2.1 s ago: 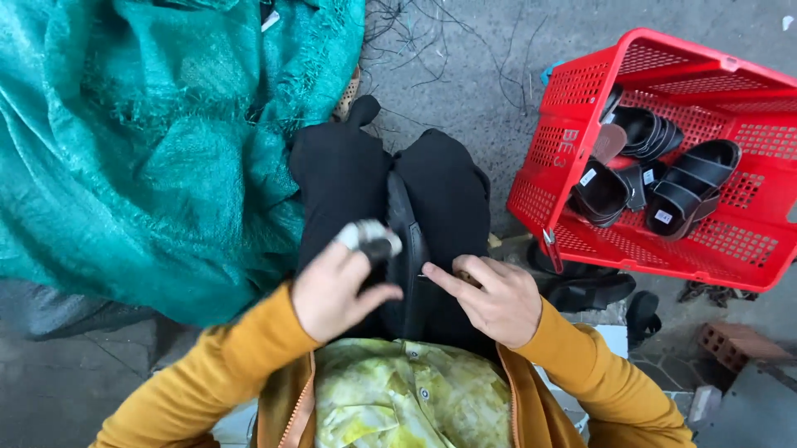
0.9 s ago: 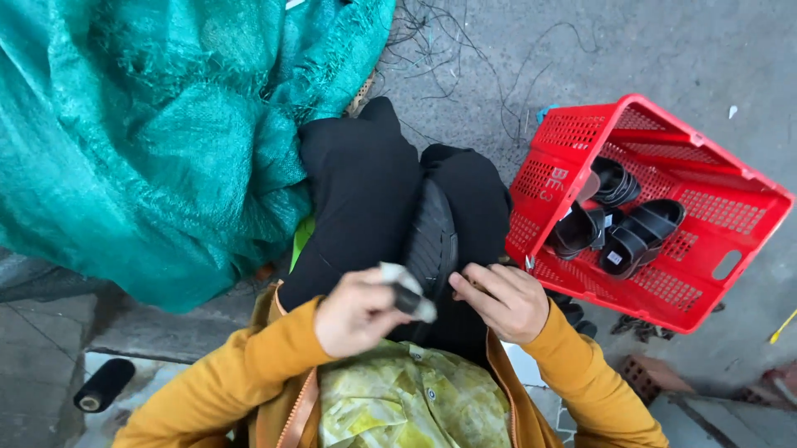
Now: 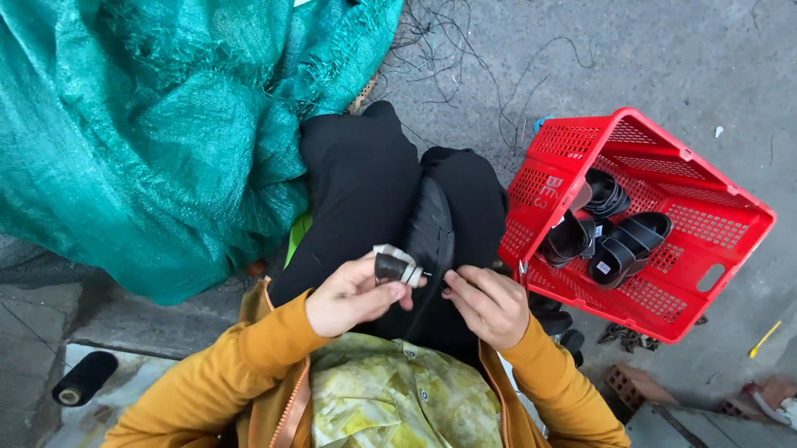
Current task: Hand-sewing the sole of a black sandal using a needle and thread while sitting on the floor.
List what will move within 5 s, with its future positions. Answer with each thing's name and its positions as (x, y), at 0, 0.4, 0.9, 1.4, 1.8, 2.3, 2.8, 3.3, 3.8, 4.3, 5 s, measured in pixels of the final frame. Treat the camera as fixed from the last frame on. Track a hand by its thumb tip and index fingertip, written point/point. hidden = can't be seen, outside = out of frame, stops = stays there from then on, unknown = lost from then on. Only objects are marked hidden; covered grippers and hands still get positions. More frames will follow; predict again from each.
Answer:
black sandal being sewn: (428, 249) (429, 250) (429, 250) (426, 248) (438, 248) (439, 265) (440, 252) (433, 253) (425, 257) (429, 241) (430, 239)
wooden-handled sewing awl: (448, 281) (448, 282) (449, 285) (473, 320) (678, 318) (500, 325) (484, 276) (478, 279) (440, 274) (453, 283) (477, 310)
black sewing thread: hidden hidden hidden (358, 257) (488, 285) (472, 264) (409, 237) (359, 217) (352, 220) (423, 270) (358, 246)
left hand: (396, 283)/(416, 274) (415, 288)/(413, 265) (416, 299)/(411, 258) (433, 310)/(448, 298) (437, 313)/(432, 307) (451, 211)/(446, 244) (425, 246)/(430, 212) (427, 289)/(422, 253) (425, 295)/(425, 247) (406, 295)/(427, 283) (436, 299)/(453, 283)
right hand: (449, 287)/(445, 274) (450, 288)/(443, 274) (450, 290)/(443, 276) (484, 331)/(463, 312) (689, 308)/(666, 318) (474, 307)/(463, 295) (488, 284)/(457, 263) (486, 287)/(451, 263) (445, 280)/(445, 268) (447, 294)/(458, 273) (487, 322)/(466, 296)

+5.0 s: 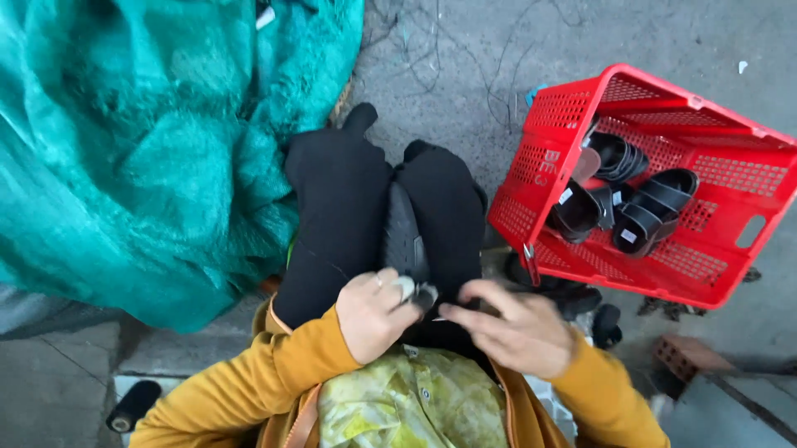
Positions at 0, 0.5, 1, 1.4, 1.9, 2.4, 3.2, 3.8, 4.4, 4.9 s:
black sandal being sewn: (405, 246) (414, 259) (413, 266) (413, 262) (406, 258) (409, 251) (411, 245) (411, 250) (413, 250) (414, 257)
wooden-handled sewing awl: (468, 311) (518, 294) (463, 303) (464, 273) (427, 276) (465, 283) (460, 312) (450, 280) (453, 283) (675, 281)
black sewing thread: (331, 264) hidden hidden hidden hidden hidden (333, 246) (335, 253) (336, 249) (466, 274)
left hand: (419, 305)/(432, 289) (419, 311)/(400, 267) (364, 108)/(365, 154) (418, 288)/(402, 247) (413, 299)/(387, 274) (412, 299)/(409, 267) (436, 294)/(435, 279) (428, 305)/(417, 302) (434, 308)/(420, 303) (408, 292)/(405, 282)
right hand: (482, 321)/(453, 298) (536, 294)/(543, 248) (448, 288)/(433, 274) (465, 281)/(430, 264) (429, 285)/(423, 269) (473, 293)/(456, 281) (474, 322)/(473, 313) (462, 281)/(450, 277) (464, 280)/(450, 280) (690, 267)/(663, 254)

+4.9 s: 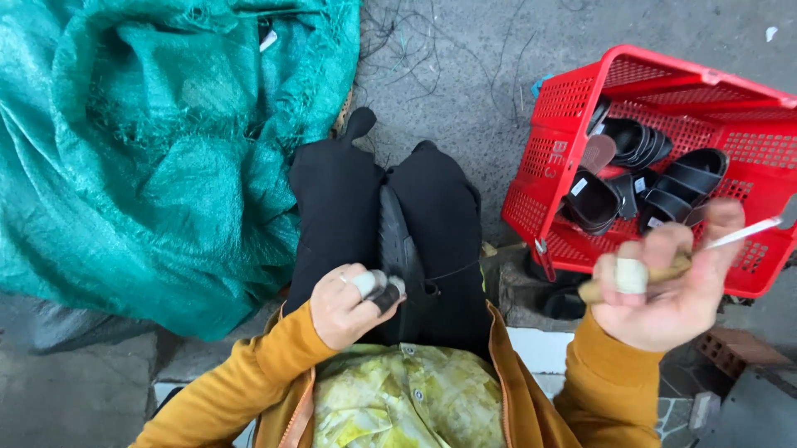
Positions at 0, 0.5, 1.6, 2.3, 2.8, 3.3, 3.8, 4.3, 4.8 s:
black sandal being sewn: (401, 259) (393, 274) (395, 250) (399, 248) (396, 262) (396, 265) (391, 272) (394, 260) (389, 266)
wooden-handled sewing awl: (673, 266) (449, 299) (422, 274) (445, 289) (445, 289) (436, 295) (444, 275) (422, 275) (413, 270)
black sewing thread: (451, 273) hidden hidden (324, 254) (342, 235) (361, 217) (309, 239) hidden hidden
left hand: (398, 294)/(392, 284) (365, 173)/(378, 226) (387, 322)/(387, 309) (410, 305)/(417, 296) (407, 303)/(379, 275) (325, 122)/(319, 167) (406, 295)/(388, 250) (379, 298)/(384, 279) (386, 298)/(367, 288)
right hand: (690, 249)/(656, 237) (440, 293)/(426, 292) (433, 285)/(425, 264) (467, 298)/(447, 278) (445, 306)/(437, 260) (439, 285)/(420, 276) (442, 279)/(408, 265) (429, 285)/(423, 264) (425, 283)/(417, 261)

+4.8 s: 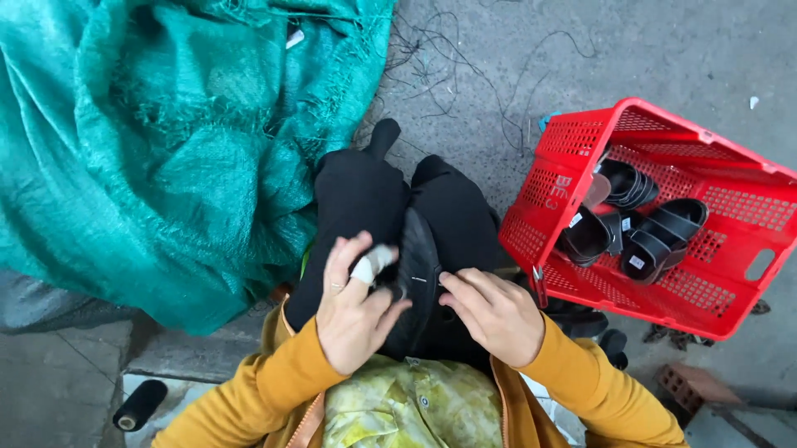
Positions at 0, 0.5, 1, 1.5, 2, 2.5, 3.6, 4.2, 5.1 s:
wooden-handled sewing awl: (438, 283) (446, 285) (464, 291) (468, 315) (463, 291) (467, 278) (461, 289) (469, 301) (471, 270)
black sewing thread: hidden hidden (358, 264) (352, 254) (347, 244) (342, 235) (341, 260) (340, 249) (338, 233)
left hand: (410, 308)/(392, 296) (413, 292)/(406, 262) (432, 316)/(440, 314) (422, 304)/(405, 293) (353, 132)/(356, 152) (429, 303)/(414, 259) (428, 304)/(438, 299) (413, 299)/(406, 304) (420, 296)/(411, 255)
right hand: (447, 296)/(445, 274) (455, 292)/(445, 273) (479, 309)/(467, 292) (469, 312)/(459, 282) (469, 285)/(448, 276) (472, 285)/(438, 270) (481, 301)/(466, 286) (468, 303)/(459, 290) (474, 273)/(438, 267)

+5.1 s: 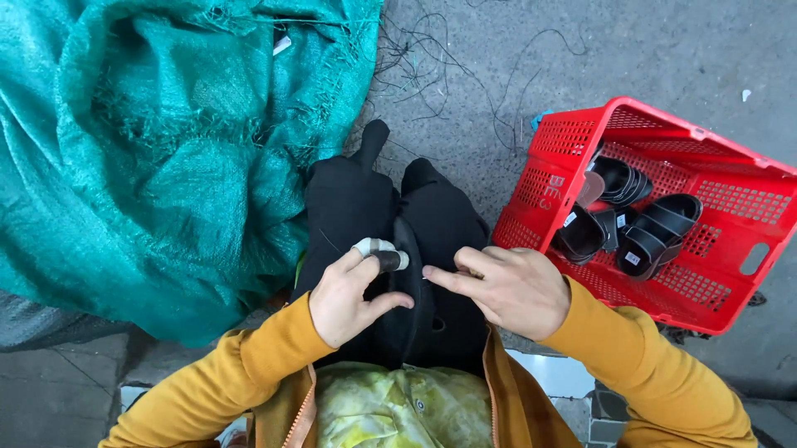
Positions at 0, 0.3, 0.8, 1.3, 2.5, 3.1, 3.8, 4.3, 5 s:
black sandal being sewn: (408, 289) (403, 292) (406, 292) (406, 270) (410, 295) (407, 287) (405, 294) (405, 297) (411, 280)
wooden-handled sewing awl: (463, 274) (415, 286) (422, 284) (450, 297) (464, 311) (463, 281) (419, 293) (429, 293) (447, 285)
black sewing thread: (329, 241) (323, 247) hidden hidden hidden (391, 255) (324, 259) (328, 273) (332, 293)
left hand: (414, 303)/(403, 261) (412, 306)/(399, 267) (393, 300)/(393, 275) (415, 310)/(426, 301) (409, 287)/(415, 300) (364, 235)/(377, 197) (413, 309)/(397, 275) (391, 299)/(392, 285) (416, 314)/(409, 281)
right hand: (467, 277)/(430, 273) (436, 291)/(413, 280) (437, 297)/(431, 275) (479, 310)/(454, 295) (460, 293)/(448, 293) (471, 289)/(437, 276) (431, 302)/(418, 283) (435, 300)/(433, 285) (451, 285)/(447, 271)

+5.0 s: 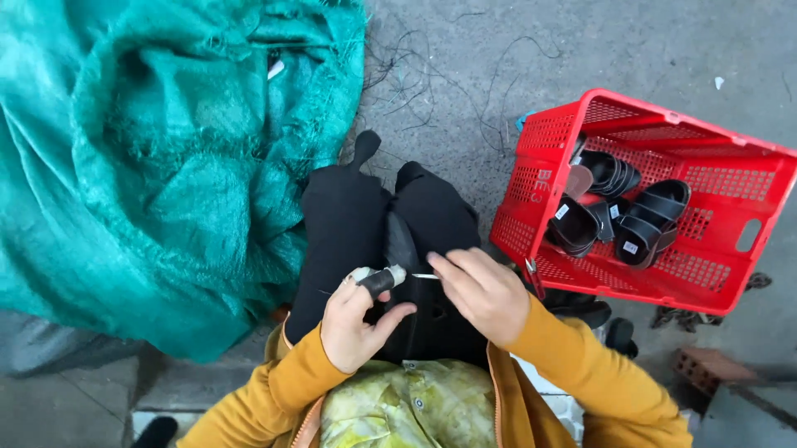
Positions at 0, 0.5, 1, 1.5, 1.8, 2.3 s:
black sandal being sewn: (403, 276) (409, 292) (415, 290) (447, 288) stops
wooden-handled sewing awl: (436, 276) (648, 303) (455, 306) (529, 277) hidden hidden
black sewing thread: (326, 294) (442, 297) (413, 276) (390, 267) (374, 262) (407, 257)
red thread snips: (534, 276) (534, 276) (534, 276) (517, 268) (509, 265) (472, 273)
left hand: (410, 309)/(399, 276) (283, 239)/(283, 226) (404, 291)/(374, 291) (339, 270)/(326, 266) (394, 288)/(392, 228) (435, 263)/(432, 250)
right hand: (441, 277)/(434, 262) (621, 316)/(642, 295) (453, 286)/(436, 273) (495, 272)/(509, 271) (502, 277)/(521, 259) (473, 278)/(479, 257)

